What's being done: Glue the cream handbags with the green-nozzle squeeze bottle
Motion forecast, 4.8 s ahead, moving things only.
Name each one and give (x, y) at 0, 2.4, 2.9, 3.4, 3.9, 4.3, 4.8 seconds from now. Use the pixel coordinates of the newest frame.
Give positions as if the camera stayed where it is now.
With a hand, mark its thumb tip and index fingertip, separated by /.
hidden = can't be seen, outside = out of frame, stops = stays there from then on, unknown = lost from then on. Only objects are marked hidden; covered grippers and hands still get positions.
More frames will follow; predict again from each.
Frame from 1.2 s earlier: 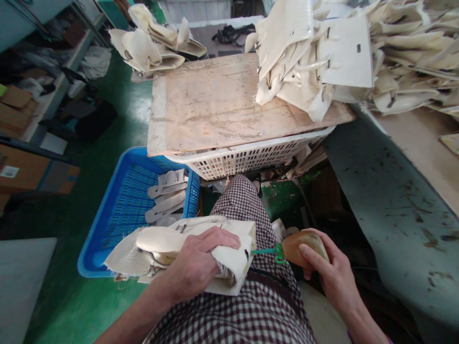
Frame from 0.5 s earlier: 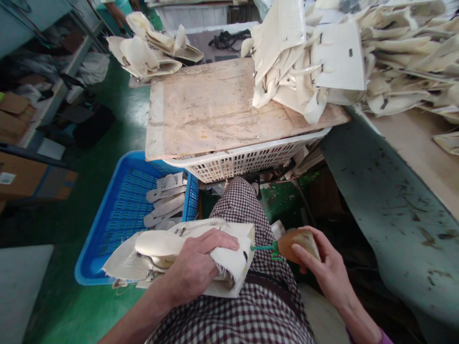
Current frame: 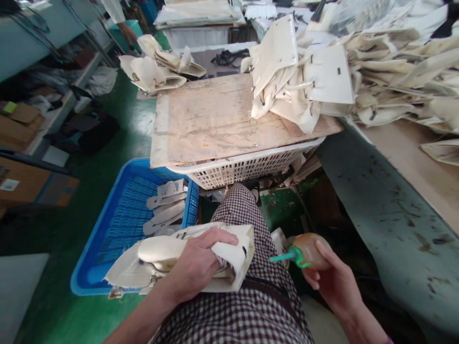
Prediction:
green-nozzle squeeze glue bottle: (310, 251) hidden hidden (319, 215) (333, 238) (313, 235) (300, 221)
cream handbag: (188, 258) hidden (159, 221) (194, 241) (211, 253) (217, 235) (218, 235)

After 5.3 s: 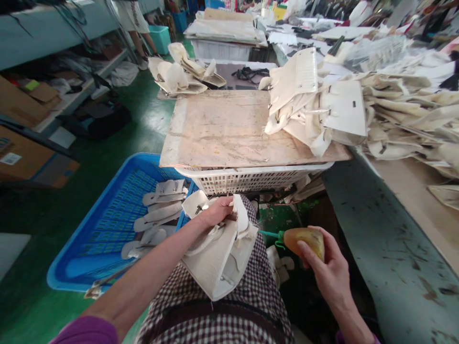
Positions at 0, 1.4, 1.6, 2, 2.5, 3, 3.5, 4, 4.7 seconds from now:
green-nozzle squeeze glue bottle: (302, 242) (302, 278) (300, 276) (299, 254) (301, 253) (300, 263) (319, 271) (325, 284) (291, 240)
cream handbag: (219, 250) (221, 252) (221, 252) (223, 250) (223, 251) (222, 252) (222, 241) (193, 248) (198, 240)
left hand: (243, 210)/(242, 215) (244, 213)/(244, 216) (244, 214)/(244, 218) (243, 212)/(244, 215) (243, 211)/(244, 214) (243, 212)/(244, 217) (237, 201)/(242, 204) (222, 245)/(227, 240) (218, 227)/(220, 232)
right hand: (299, 243)/(309, 229) (302, 280)/(304, 260) (300, 275)/(303, 257) (299, 254)/(307, 243) (300, 254)/(307, 242) (299, 262)/(304, 248) (325, 268)/(319, 254) (331, 283)/(327, 265) (286, 244)/(296, 228)

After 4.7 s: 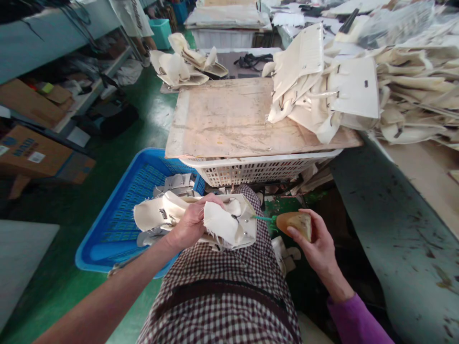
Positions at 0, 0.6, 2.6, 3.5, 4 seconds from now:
green-nozzle squeeze glue bottle: (293, 226) (295, 228) (301, 243) (299, 254) (300, 269)
cream handbag: (201, 222) (199, 226) hidden (201, 235) (202, 233)
left hand: (219, 210)/(222, 216) (226, 218)/(228, 223) unknown
right hand: (289, 229)/(299, 214) (290, 230)/(297, 216) (299, 242)/(303, 230) (299, 250)/(304, 241) (299, 264)/(299, 252)

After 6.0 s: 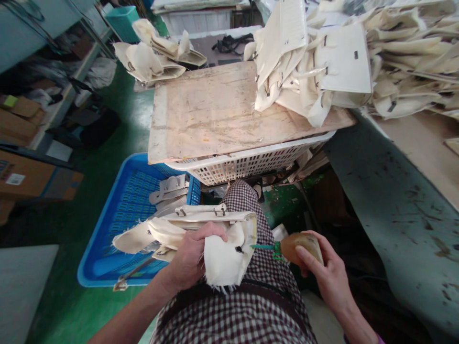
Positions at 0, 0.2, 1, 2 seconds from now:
green-nozzle squeeze glue bottle: (300, 249) (296, 245) (338, 262) (313, 272)
cream handbag: (196, 241) (196, 241) (190, 229) (86, 248)
left hand: (224, 247)/(226, 245) (222, 246)/(225, 245) (210, 222)/(218, 222) outside
right hand: (298, 247)/(302, 236) (295, 244)/(302, 232) (348, 256)/(319, 245) (325, 265)/(291, 251)

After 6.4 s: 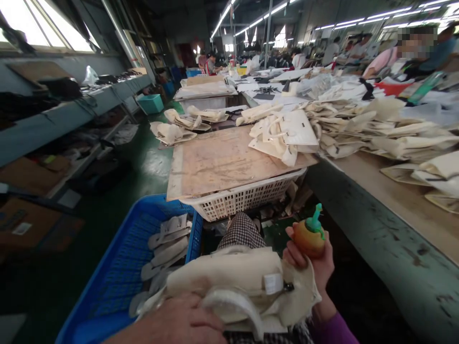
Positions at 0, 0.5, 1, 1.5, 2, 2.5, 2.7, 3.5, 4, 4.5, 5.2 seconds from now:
green-nozzle squeeze glue bottle: (308, 237) (318, 251) (297, 236) (329, 251) (301, 263) (281, 256) (275, 252) (279, 270) (282, 262) (284, 259) (288, 274)
cream handbag: hidden (240, 308) (228, 315) (187, 290) (210, 285) (213, 283) (213, 283) (216, 279) stops
right hand: (324, 233)/(297, 229) (340, 245)/(307, 239) (315, 227)/(287, 237) (345, 246)/(321, 235) (305, 262)/(298, 243) (278, 261)/(281, 237) (272, 256)/(275, 234) (277, 277)/(274, 250) (280, 269)/(279, 244) (280, 264)/(284, 241) (285, 277)/(283, 255)

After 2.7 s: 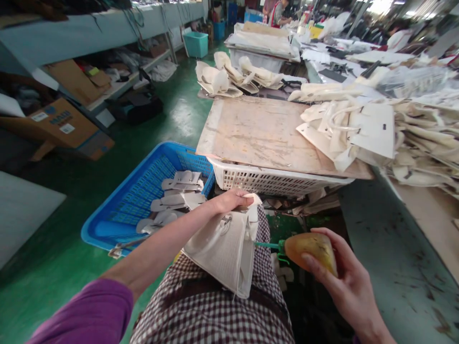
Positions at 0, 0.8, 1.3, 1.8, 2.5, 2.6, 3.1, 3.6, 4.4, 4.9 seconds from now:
green-nozzle squeeze glue bottle: (308, 253) (307, 272) (311, 266) (310, 262) (310, 278) (315, 275) (334, 276) (306, 270) (315, 275) (315, 275)
cream handbag: (226, 248) (228, 245) (229, 244) (229, 245) (228, 243) (227, 242) (225, 230) stops
left hand: (258, 201)/(246, 207) (262, 203)/(249, 209) (263, 204)/(250, 209) (262, 204)/(251, 209) (261, 203)/(250, 208) (259, 199)/(249, 205) (249, 206)/(248, 211) (242, 214)/(245, 217) (239, 214)/(244, 218) (238, 211)/(242, 217)
right hand: (305, 255)/(312, 234) (303, 278)/(306, 249) (307, 271)/(313, 246) (306, 266)/(315, 245) (307, 280)/(308, 256) (316, 273)/(312, 252) (338, 276)/(337, 260) (304, 274)/(310, 256) (314, 276)/(321, 260) (312, 278)/(319, 260)

